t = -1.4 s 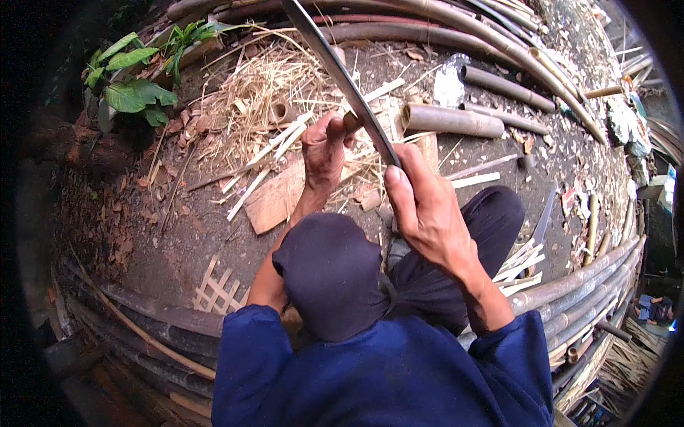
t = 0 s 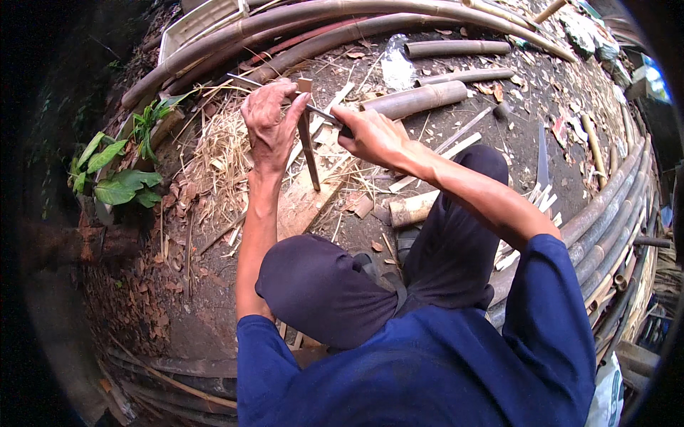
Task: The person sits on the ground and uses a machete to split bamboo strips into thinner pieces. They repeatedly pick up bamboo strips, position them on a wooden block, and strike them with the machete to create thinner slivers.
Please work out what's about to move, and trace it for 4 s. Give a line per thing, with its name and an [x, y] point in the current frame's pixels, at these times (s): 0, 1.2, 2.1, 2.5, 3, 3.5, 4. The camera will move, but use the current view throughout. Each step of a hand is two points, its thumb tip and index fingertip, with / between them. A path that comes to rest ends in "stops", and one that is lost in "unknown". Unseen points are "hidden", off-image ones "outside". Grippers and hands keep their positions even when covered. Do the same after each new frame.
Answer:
machete with black handle: [315, 110] [341, 132] [309, 168] [318, 171] [334, 213] stops
brown bamboo strip: [307, 144] [333, 79] [303, 122] [314, 146] [247, 122] [436, 130] [442, 140]
left hand: [307, 99]/[294, 90] [326, 58]/[319, 73] [298, 84]/[287, 85] [303, 82]/[299, 97] [145, 107]/[165, 105] [352, 138]/[343, 134] [370, 155]/[353, 155]
right hand: [339, 142]/[333, 120] [352, 147]/[354, 139] [331, 187]/[332, 179] [340, 191]/[340, 185] [339, 143]/[346, 137] [492, 139]/[502, 133] [488, 146]/[500, 149]

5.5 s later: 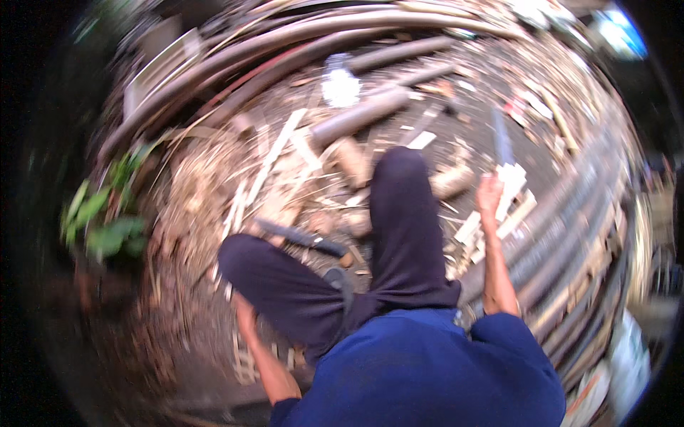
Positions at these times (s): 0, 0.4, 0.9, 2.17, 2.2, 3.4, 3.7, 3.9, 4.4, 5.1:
machete with black handle: [305, 240] [305, 240] [305, 237] [253, 237] [246, 240] [225, 239] [229, 237] [230, 239] [243, 238] [255, 236]
brown bamboo strip: [203, 270] [203, 270] [216, 269] [218, 243] [220, 242] [208, 243] [210, 239] [208, 243] [212, 237] [218, 232]
left hand: [243, 294]/[245, 287] [250, 270]/[247, 271] [225, 259]/[225, 264] [157, 266]/[178, 259] [158, 266]/[181, 261] [166, 259]/[178, 258] [166, 254]/[178, 255] [163, 261]/[175, 262] [161, 254]/[173, 254] [154, 251]/[172, 248]
right hand: [485, 177]/[493, 171] [320, 214]/[321, 210] [341, 256]/[339, 241] [276, 254]/[285, 248] [269, 258]/[278, 253] [255, 254]/[262, 248] [257, 254]/[264, 247] [259, 254]/[269, 249] [267, 253]/[274, 248] [275, 250]/[284, 248]

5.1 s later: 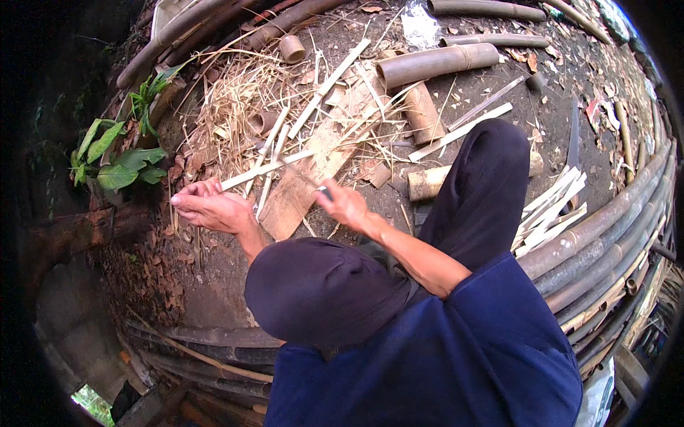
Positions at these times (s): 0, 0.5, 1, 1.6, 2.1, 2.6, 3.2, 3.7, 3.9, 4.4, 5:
machete with black handle: [297, 173] [330, 166] [326, 159] [336, 165] [281, 168] [283, 174] [323, 166] [277, 176] [276, 171] [310, 171] [284, 172]
brown bamboo strip: [254, 173] [255, 169] [232, 159] [253, 169] [258, 181] [246, 181] [246, 176] [257, 183] [264, 182] [261, 185] [257, 178]
left hand: [170, 200]/[194, 193] [173, 192]/[186, 185] [211, 164]/[193, 167] [182, 166]/[204, 157] [173, 204]/[200, 194] [170, 201]/[185, 194] [169, 196]/[185, 187] [187, 208]/[209, 208] [194, 209]/[216, 211] [192, 210]/[214, 211] [184, 196]/[201, 200]
right hand: [319, 195]/[329, 192] [341, 185]/[352, 184] [341, 180]/[348, 187] [347, 182]/[357, 184] [307, 196]/[317, 191] [305, 196]/[309, 193] [335, 182]/[345, 186] [294, 204]/[304, 200] [305, 195]/[315, 188] [320, 189]/[328, 189] [302, 197]/[310, 192]

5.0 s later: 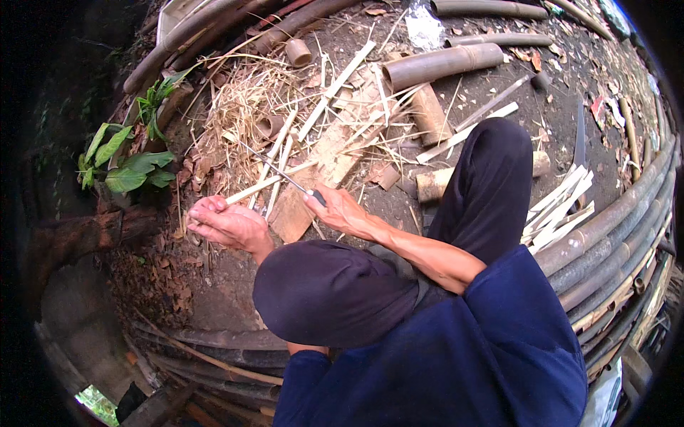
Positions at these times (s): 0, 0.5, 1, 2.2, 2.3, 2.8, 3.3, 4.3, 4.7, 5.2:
machete with black handle: [287, 178] [332, 176] [321, 179] [324, 172] [325, 168] [326, 171] [320, 171] [323, 171] [302, 136] [316, 155]
brown bamboo strip: [260, 186] [248, 181] [255, 194] [243, 204] [241, 191] [245, 213] [253, 227] [240, 220] [245, 173] [251, 151]
left hand: [188, 206]/[204, 209] [165, 208]/[181, 190] [178, 228]/[193, 219] [255, 191]/[242, 188] [230, 190]/[222, 187] [254, 197]/[260, 192] [261, 209]/[264, 207] [247, 205]/[232, 199] [237, 171]/[245, 158] [250, 148]/[249, 137]
right hand: [306, 202]/[314, 197] [344, 189]/[352, 187] [334, 196]/[343, 191] [346, 191]/[353, 194] [347, 187]/[355, 190] [345, 189]/[355, 193] [339, 190]/[348, 188] [342, 190]/[352, 189] [338, 168]/[350, 177] [330, 171]/[344, 168]

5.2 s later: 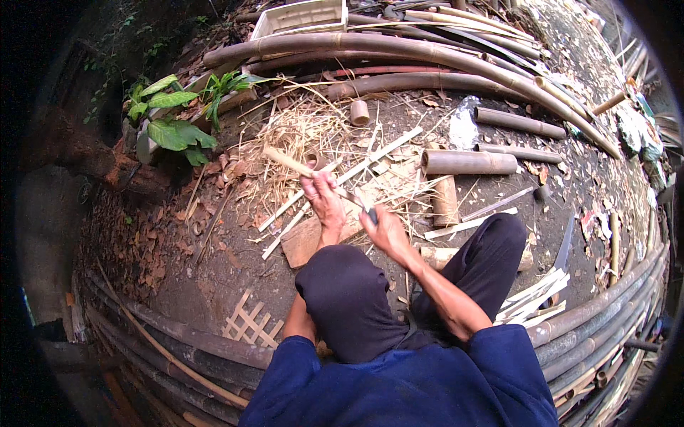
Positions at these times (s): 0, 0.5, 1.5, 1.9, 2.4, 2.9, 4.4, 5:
machete with black handle: [358, 201] [366, 181] [351, 165] [352, 165] [347, 148] [358, 146] [389, 165] [385, 177]
brown bamboo strip: [312, 174] [311, 181] [356, 186] [358, 185] [354, 174] [359, 177] [380, 174] [387, 166]
left hand: [313, 171]/[315, 162] [287, 179]/[310, 161] [348, 189]/[361, 192] [348, 190]/[362, 196] [342, 179]/[354, 183] [364, 193]/[352, 182] [403, 118]/[387, 121] [403, 124]/[387, 117]
right hand: [364, 217]/[374, 220] [394, 231]/[391, 213] [393, 220]/[384, 196] [390, 230]/[383, 203] [386, 223]/[381, 193] [392, 212]/[387, 183] [397, 192]/[399, 176] [388, 198]/[392, 188]

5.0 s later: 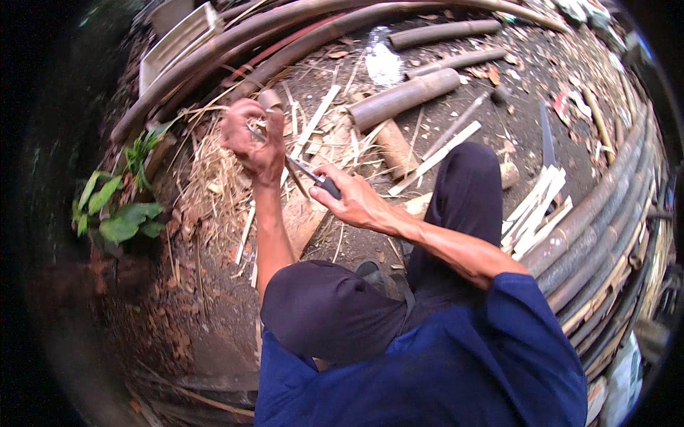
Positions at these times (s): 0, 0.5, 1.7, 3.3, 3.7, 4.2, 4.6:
machete with black handle: [301, 169] [137, 306] [303, 195] [330, 191] [324, 204] [325, 232] [325, 232]
brown bamboo strip: [289, 163] [260, 125] [283, 167] [294, 156] [282, 167] [219, 180] [266, 120]
left hand: [280, 110]/[263, 110] [186, 255]/[184, 248] [265, 110]/[273, 112] [233, 160]/[253, 165] [271, 116]/[272, 122] [140, 154]/[163, 160] [152, 139]/[149, 131]
right hand: [314, 190]/[316, 175] [302, 197]/[305, 187] [321, 205]/[330, 201] [339, 201]/[340, 192] [331, 207]/[335, 197] [319, 202]/[323, 172] [391, 116]/[397, 107]

